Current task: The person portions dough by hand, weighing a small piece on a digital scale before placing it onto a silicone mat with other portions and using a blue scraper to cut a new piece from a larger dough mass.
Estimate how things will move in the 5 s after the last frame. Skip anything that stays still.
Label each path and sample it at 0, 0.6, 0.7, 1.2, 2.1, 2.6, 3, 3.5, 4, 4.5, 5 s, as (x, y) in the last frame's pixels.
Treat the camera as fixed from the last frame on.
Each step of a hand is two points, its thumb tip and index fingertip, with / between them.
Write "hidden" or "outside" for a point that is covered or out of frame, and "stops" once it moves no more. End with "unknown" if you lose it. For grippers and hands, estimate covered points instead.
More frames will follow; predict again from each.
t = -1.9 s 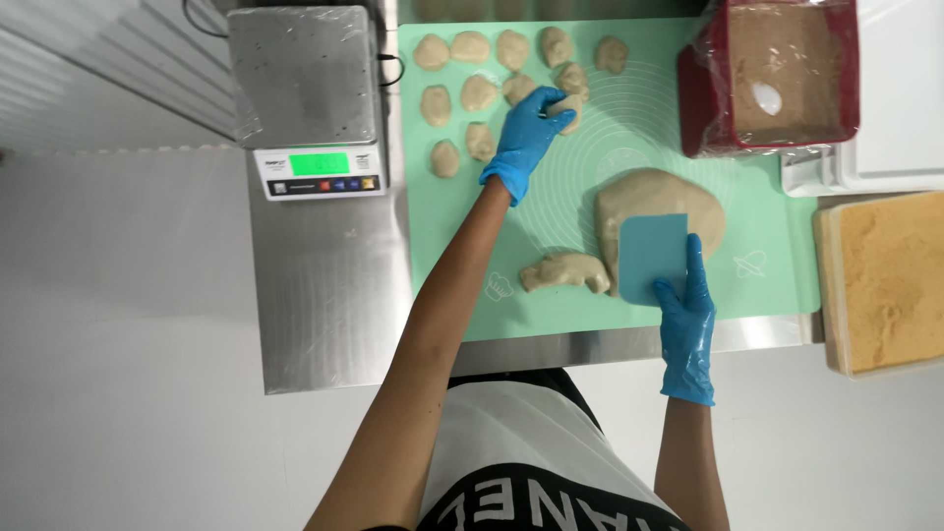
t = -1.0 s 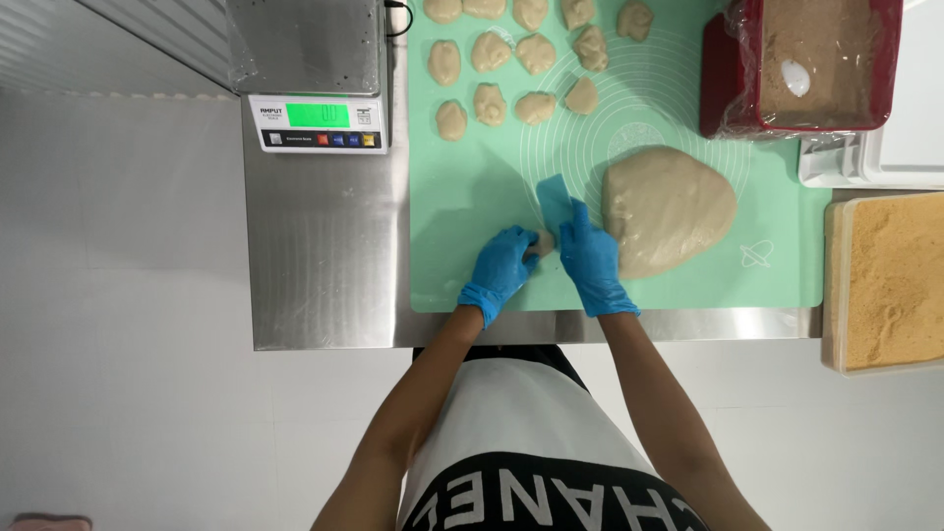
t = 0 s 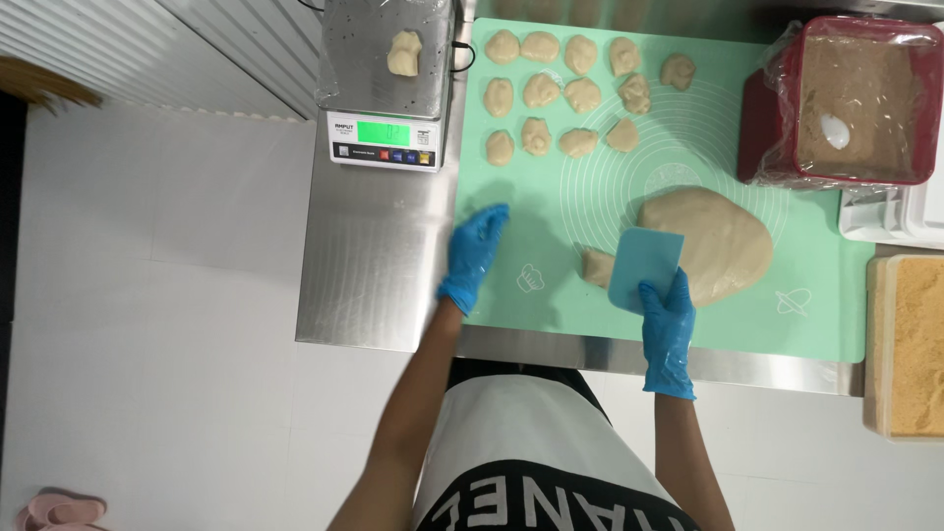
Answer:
blue dough scraper: (645, 268) (521, 188) (484, 149) (367, 57) (653, 227) (616, 212) (485, 115) (364, 61) (591, 127) (627, 267) (603, 279)
small dough portion: (404, 53) (404, 53) (404, 53) (384, 90) (394, 49) stops
irregular dough strip: (597, 267) (597, 267) (597, 267) (597, 267) (597, 267) (597, 267) (597, 267) (597, 267) (597, 267) (591, 270) (627, 268)
left hand: (498, 217)/(499, 205) (353, 192)/(348, 182) (334, 170)/(329, 158) (374, 86)/(352, 60) (581, 279)/(594, 254) (540, 250)/(540, 220) (394, 88)/(354, 80) (368, 86)/(356, 83) (523, 225)/(526, 218) (577, 268)/(583, 262) (387, 47)/(390, 35)
right hand: (644, 286)/(663, 263) (537, 208)/(548, 156) (503, 170)/(505, 111) (408, 92)/(361, 23) (652, 250)/(693, 200) (618, 235)/(651, 183) (504, 142)/(510, 78) (405, 74)/(348, 21) (604, 156)/(626, 88) (638, 287)/(660, 241) (613, 296)/(626, 251)

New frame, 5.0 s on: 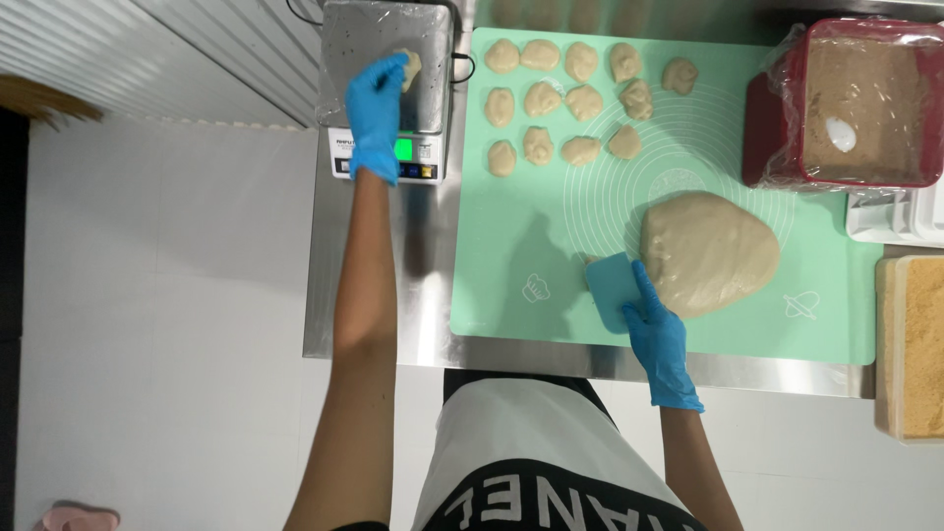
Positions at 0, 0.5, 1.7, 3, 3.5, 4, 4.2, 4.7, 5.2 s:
blue dough scraper: (615, 291) (700, 289) (606, 289) (593, 282) (598, 293) (604, 292) (614, 298) (617, 284) (610, 278)
left hand: (402, 67)/(405, 54) (547, 229)/(555, 221) (406, 90)/(404, 72) (537, 223)/(536, 212) (393, 49)/(392, 44) (415, 45)/(404, 44) (406, 99)/(394, 68) (332, 147)/(323, 122) (390, 132)/(393, 84)
right hand: (625, 307)/(638, 264) (706, 315)/(739, 272) (613, 306)/(635, 265) (602, 302)/(615, 260) (609, 313)/(621, 273) (615, 313)/(628, 273) (624, 318)/(642, 276) (627, 304)/(646, 261) (621, 298)/(636, 254)

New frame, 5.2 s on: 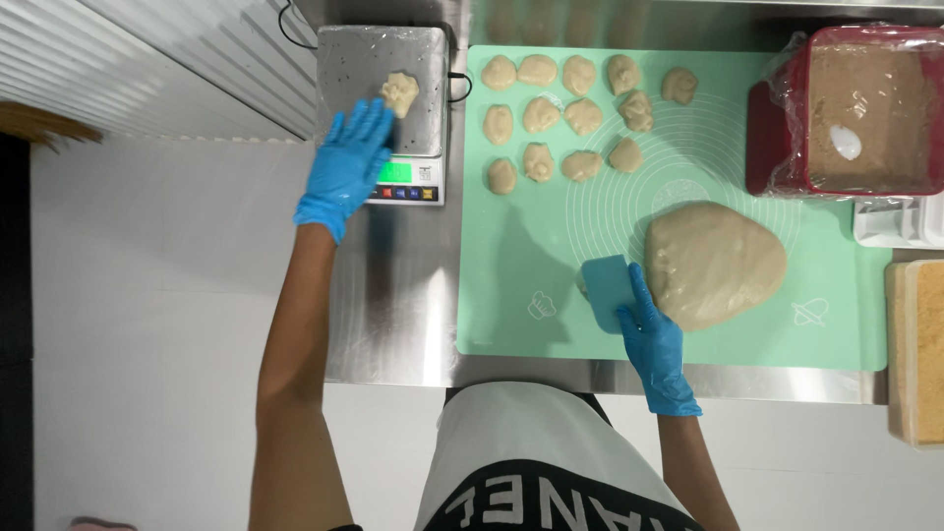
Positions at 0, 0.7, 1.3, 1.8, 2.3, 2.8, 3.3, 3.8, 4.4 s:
blue dough scraper: (609, 292) (663, 310) (677, 302) (643, 271) (690, 299) (693, 296) (431, 135) (334, 106) (638, 231)
small dough portion: (398, 93) (693, 107) (686, 139) stops
small dough portion: hidden hidden (632, 287) (519, 216) (377, 93) (377, 93) (377, 93) (356, 129) (370, 88)
left hand: (383, 154)/(384, 108) (701, 99)/(694, 94) (632, 298)/(630, 269) (518, 216)/(511, 188) (571, 269)/(565, 234) (592, 295)/(590, 261) (341, 155)/(328, 141) (360, 131)/(336, 123) (551, 279)/(562, 270)
right hand: (621, 311)/(635, 267) (671, 332)/(699, 290) (684, 324)/(705, 297) (642, 283)/(663, 259) (688, 314)/(719, 292) (690, 309)/(704, 283) (462, 153)/(439, 95) (369, 116)/(311, 74) (643, 247)/(676, 194)

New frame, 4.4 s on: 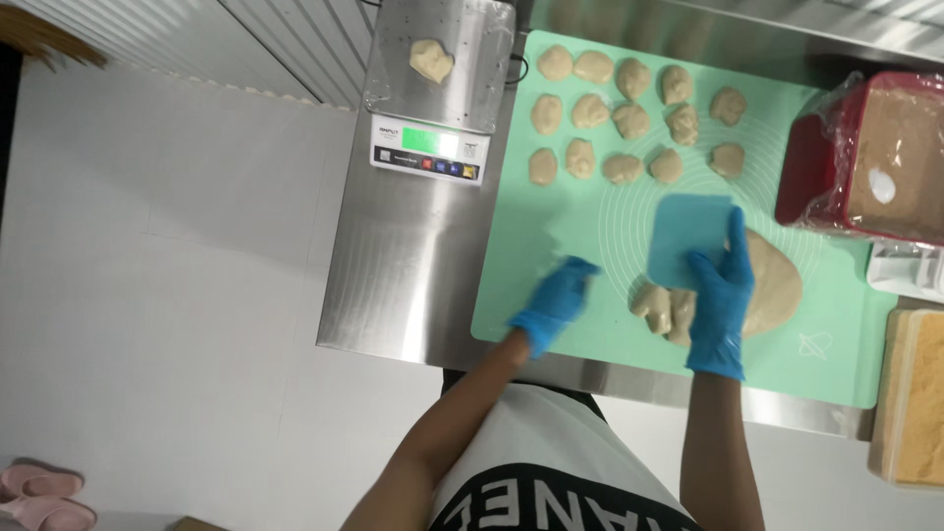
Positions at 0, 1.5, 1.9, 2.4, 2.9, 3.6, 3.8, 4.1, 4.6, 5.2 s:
blue dough scraper: (689, 240) (399, 73) (530, 84) (791, 226) (599, 145) (382, 64) (371, 71) (464, 103) (770, 267) (748, 277)
small dough portion: (431, 60) (382, 84) (427, 70) (427, 70) (427, 70) (385, 90) (401, 80) (422, 68) stops
left hand: (585, 278)/(596, 270) (391, 92)/(382, 82) (406, 193)/(407, 175) (660, 293)/(655, 282) (471, 201)/(476, 191) (373, 96)/(362, 85) (368, 95)/(358, 86) (356, 162)/(354, 152) (662, 290)/(662, 281) (624, 278)/(631, 267)
right hand: (692, 257)/(733, 209) (427, 95)/(397, 30) (550, 108)/(561, 47) (790, 250)/(855, 200) (608, 162)/(629, 102) (414, 86)/(383, 15) (402, 94)/(361, 28) (490, 129)/(491, 68) (769, 289)/(828, 247) (748, 297)/(799, 258)

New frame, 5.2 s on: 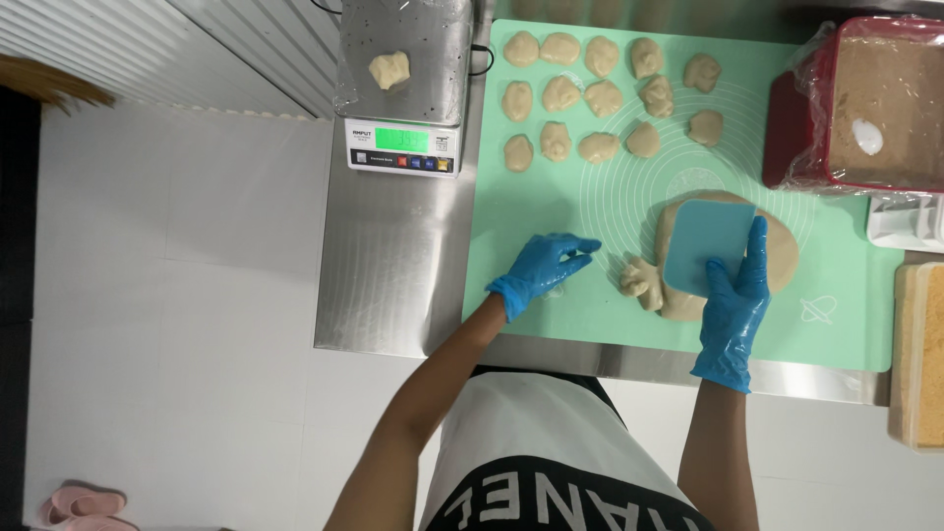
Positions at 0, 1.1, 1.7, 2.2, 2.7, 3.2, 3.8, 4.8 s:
blue dough scraper: (708, 248) (797, 277) (821, 320) (714, 285) (648, 250) (706, 290) (728, 315) (594, 238)
small dough portion: (389, 69) (374, 48) (725, 91) stops
small dough portion: hidden hidden hidden (649, 272) (611, 281) (391, 58) stops
left hand: (588, 261)/(595, 249) (380, 43)/(377, 14) (741, 73)/(748, 61) (645, 276)/(644, 244) (619, 288)/(606, 271) (483, 153)/(486, 131) (651, 301)/(655, 278) (425, 130)/(411, 124)
right hand: (710, 268)/(755, 223) (792, 295)/(859, 262) (820, 337)/(889, 318) (725, 301)/(742, 282) (649, 268)/(666, 252) (703, 296)/(727, 279) (724, 325)/(751, 307) (603, 254)/(619, 215)

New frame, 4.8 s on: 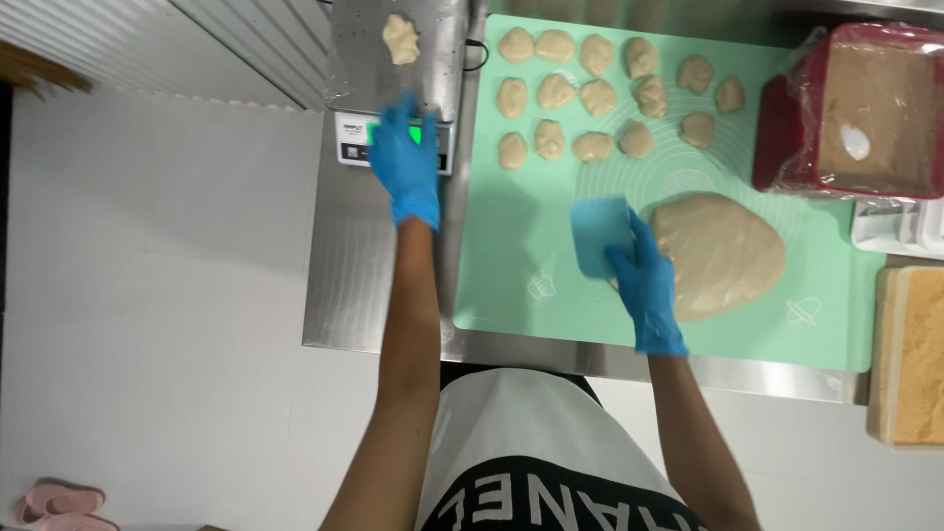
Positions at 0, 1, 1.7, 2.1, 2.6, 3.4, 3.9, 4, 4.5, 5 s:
blue dough scraper: (602, 236) (539, 83) (583, 258) (580, 261) (632, 266) (711, 281) (686, 259) (678, 272) (645, 292) (642, 306)
left hand: (436, 120)/(421, 113) (468, 208)/(465, 208) (563, 255)/(557, 254) (437, 124)/(441, 114) (502, 181)/(506, 162) (620, 305)/(633, 284) (551, 242)/(562, 228) (592, 278)/(606, 259) (625, 273)/(621, 268) (413, 34)/(414, 31)
right hand: (610, 252)/(628, 213) (557, 103)/(561, 38) (593, 276)/(605, 234) (595, 277)/(601, 236) (640, 279)/(667, 239) (711, 299)/(755, 262) (693, 279)/(729, 237) (685, 291)/(716, 251) (652, 311)/(675, 273) (651, 322)/(675, 284)

